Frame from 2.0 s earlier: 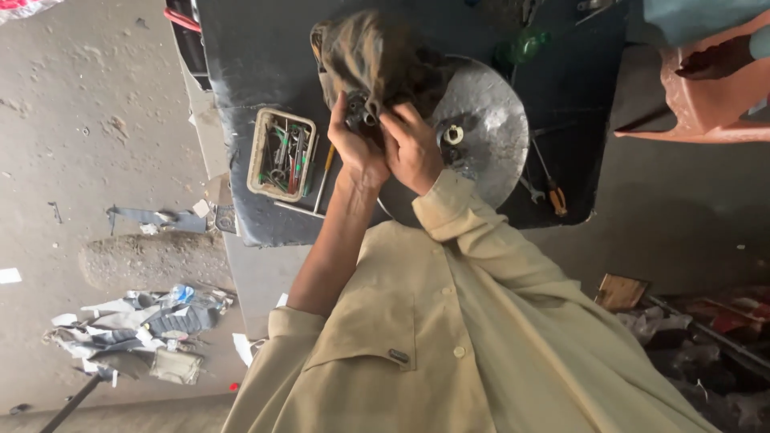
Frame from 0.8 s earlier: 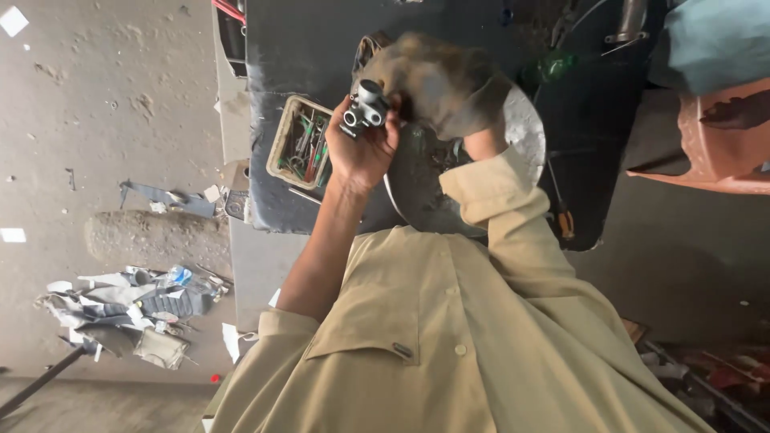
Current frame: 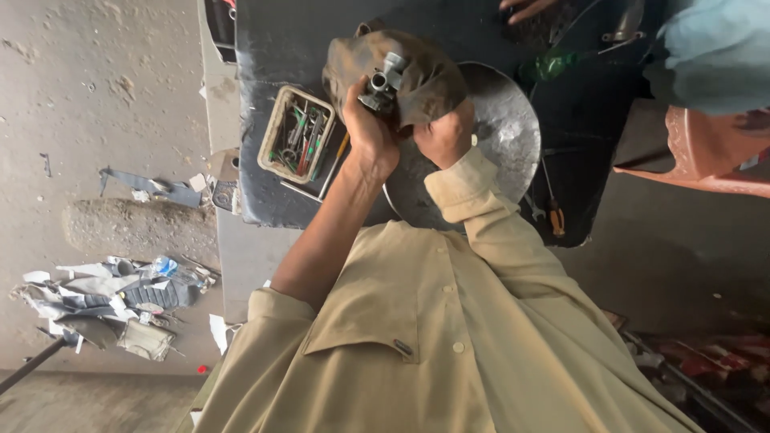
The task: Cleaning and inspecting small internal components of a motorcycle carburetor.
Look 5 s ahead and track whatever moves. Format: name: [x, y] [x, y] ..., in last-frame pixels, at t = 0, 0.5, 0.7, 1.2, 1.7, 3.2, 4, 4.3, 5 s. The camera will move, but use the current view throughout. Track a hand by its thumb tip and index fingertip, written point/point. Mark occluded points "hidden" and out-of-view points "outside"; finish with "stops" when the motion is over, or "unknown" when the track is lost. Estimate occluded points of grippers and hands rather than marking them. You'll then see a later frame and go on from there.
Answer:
grey metal carburetor body: [383, 84] [377, 71] [387, 74] [393, 88] [410, 82] hidden [391, 131] [396, 107] [423, 114]
dirty brown patterned rag: [403, 77] [408, 66] [406, 81] [404, 75] [426, 85] [402, 143] [409, 105] [411, 89] [350, 122]
left hand: [359, 81]/[393, 69] [350, 78]/[389, 63] [353, 77]/[387, 63] [387, 100]/[368, 85] [408, 89]/[387, 67] [402, 89]/[395, 71] [382, 102]/[389, 93] [365, 94]/[375, 101] [371, 104]/[405, 83]
right hand: [414, 105]/[414, 93] [406, 115]/[401, 97] [403, 120]/[397, 105] [418, 123]/[417, 122] [430, 119]/[426, 112] [420, 120]/[424, 99] [409, 137]/[408, 97] [407, 124]/[415, 105] [448, 131]/[437, 84]

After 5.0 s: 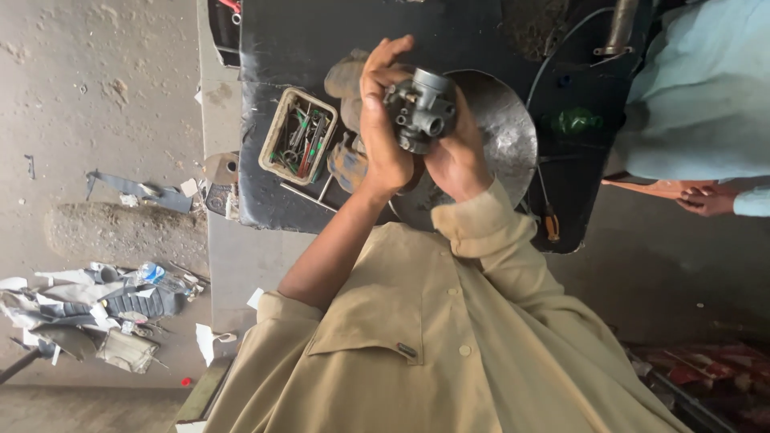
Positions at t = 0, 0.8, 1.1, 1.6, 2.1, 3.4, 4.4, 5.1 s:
grey metal carburetor body: [421, 109] [419, 77] [427, 88] [425, 102] [459, 119] [485, 98] [494, 96] [473, 133]
dirty brown patterned rag: [349, 114] [395, 66] [387, 52] [390, 58] [365, 69] [387, 66] [405, 105] [382, 123]
left hand: [370, 96]/[405, 77] [369, 58]/[390, 79] [371, 26]/[364, 63] [339, 31]/[356, 63] [309, 45]/[327, 75] [439, 102]/[421, 107] [375, 70]/[390, 85] [442, 25]/[434, 67]
right hand: [447, 126]/[435, 80] [440, 68]/[423, 57] [437, 91]/[434, 61] [448, 104]/[432, 70] [483, 110]/[462, 104] [531, 77]/[492, 77] [534, 66]/[486, 64] [512, 103]/[484, 98]

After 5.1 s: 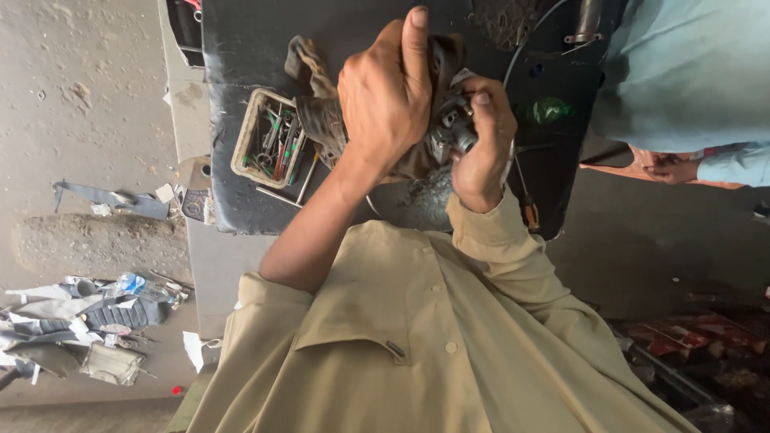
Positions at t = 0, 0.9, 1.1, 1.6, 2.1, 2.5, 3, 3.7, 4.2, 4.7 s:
grey metal carburetor body: [454, 126] [488, 72] [474, 76] [469, 71] [440, 43] [445, 33] [450, 61] [458, 93] [441, 87] [464, 119]
dirty brown patterned rag: [361, 120] [388, 83] [404, 79] [398, 78] [375, 63] [380, 56] [377, 64] [358, 75] [365, 68] [374, 51]
left hand: [416, 17]/[411, 61] [333, 24]/[354, 49] [373, 76]/[386, 87] [440, 111]/[417, 98] [414, 98]/[386, 99] [368, 43]/[350, 10] [423, 75]/[412, 29] [428, 87]/[414, 67] [403, 70]/[370, 62] [436, 109]/[413, 31]
right hand: [491, 95]/[463, 91] [511, 80]/[470, 69] [511, 80]/[472, 73] [494, 76]/[470, 65] [462, 56]/[449, 50] [467, 48]/[472, 8] [445, 96]/[456, 72] [429, 133]/[465, 53] [424, 132]/[464, 63] [442, 130]/[503, 71]

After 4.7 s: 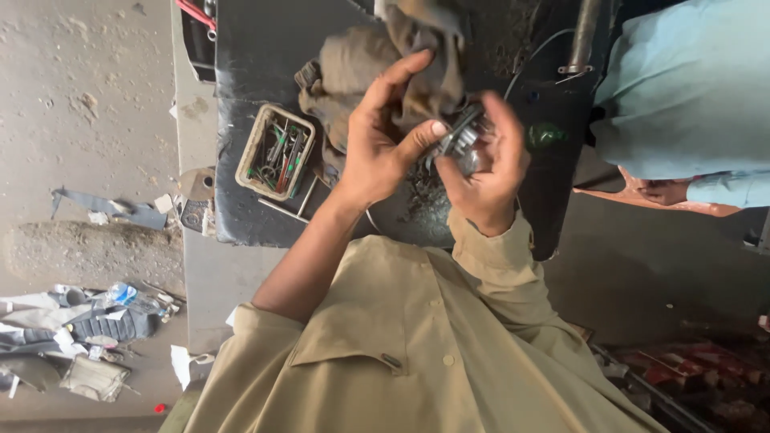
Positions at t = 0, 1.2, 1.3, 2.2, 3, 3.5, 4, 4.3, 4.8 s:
grey metal carburetor body: [464, 136] [456, 126] [452, 128] [442, 151] [478, 148] [394, 112] [348, 121] [339, 107] [319, 83]
dirty brown patterned rag: [383, 70] [385, 80] [378, 87] [395, 90] [369, 102] [330, 29] [330, 29] [329, 32] outside
left hand: [439, 125]/[420, 54] [412, 85]/[412, 48] [432, 108]/[436, 69] [430, 131]/[438, 107] [350, 31]/[343, 20] [342, 89]/[382, 63] [317, 92]/[344, 97] [308, 80]/[335, 88] [324, 53]/[330, 78]
right hand: [444, 146]/[502, 93] [442, 158]/[480, 97] [440, 156]/[475, 94] [464, 165]/[445, 141] [501, 177]/[479, 114] [416, 132]/[413, 87] [391, 78]/[403, 75] [392, 81]/[403, 63] [357, 91]/[353, 81]

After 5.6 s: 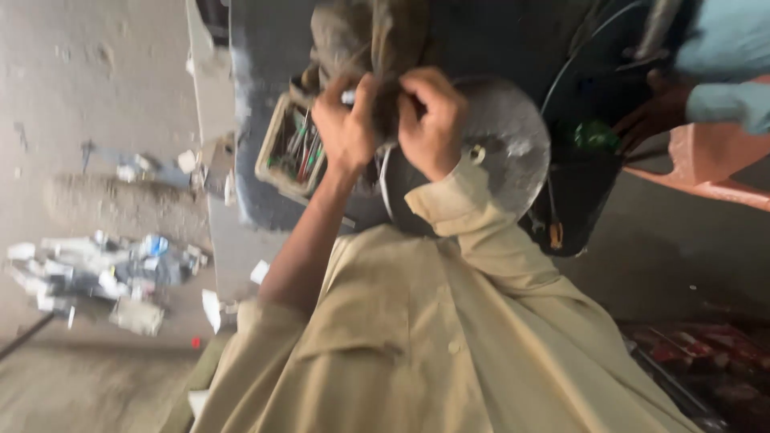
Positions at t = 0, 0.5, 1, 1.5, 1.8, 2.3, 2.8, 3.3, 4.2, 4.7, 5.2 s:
grey metal carburetor body: [354, 97] [346, 85] [360, 74] [352, 96] [380, 140] [418, 238] [423, 285] [372, 243] [396, 146] [382, 113] [343, 178]
dirty brown patterned rag: [371, 48] [376, 72] [340, 59] [408, 73] [404, 84] [404, 84] [404, 84] [404, 84] [364, 81] [400, 112] [495, 38]
left hand: [369, 81]/[368, 82] [357, 62]/[357, 63] [378, 56]/[365, 55] [301, 52]/[377, 69] [337, 107]/[400, 123] [414, 188]/[431, 264] [410, 233]/[431, 331] [336, 231]/[373, 245] [380, 123]/[411, 112] [361, 85]/[396, 84] [301, 151]/[345, 188]
right hand: [405, 97]/[404, 87] [393, 125]/[397, 116] [400, 84]/[397, 73] [463, 49]/[471, 41] [481, 91]/[500, 59] [528, 211]/[543, 186] [525, 251]/[533, 231] [449, 104]/[458, 89] [415, 145]/[418, 137] [418, 151]/[423, 143] [610, 11]/[624, 7]

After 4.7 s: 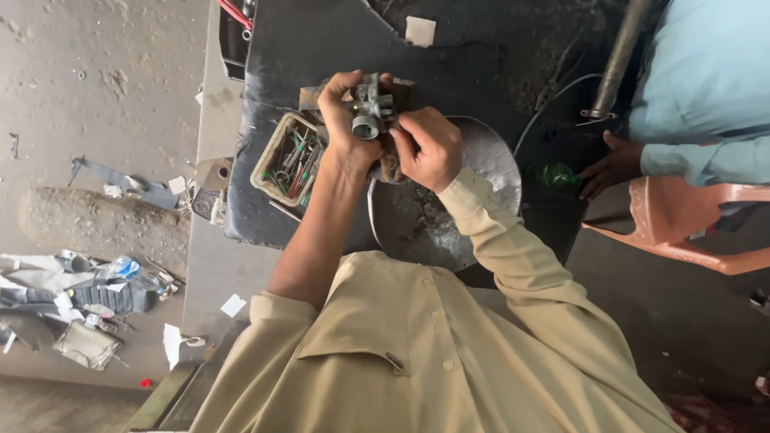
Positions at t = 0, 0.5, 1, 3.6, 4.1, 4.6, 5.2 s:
grey metal carburetor body: [372, 108] [330, 136] [391, 188] [562, 127] hidden hidden hidden
dirty brown patterned rag: [387, 114] [470, 63] [412, 110] [412, 110] [412, 110] hidden hidden
cream ring-shaped carburetor float: [460, 178] [460, 178] [460, 178] [460, 178] [477, 166] [479, 169] [477, 205]
left hand: [355, 71]/[384, 75] [298, 90]/[330, 120] [384, 161]/[400, 167] [575, 261]/[586, 220] [442, 240]/[420, 213] [462, 212]/[447, 186] [487, 216]/[472, 192]
right hand: [398, 125]/[401, 117] [552, 31]/[562, 28] [517, 216]/[529, 200] [593, 118]/[600, 115] [486, 165]/[491, 158] [486, 172]/[487, 171] [486, 208]/[486, 209]

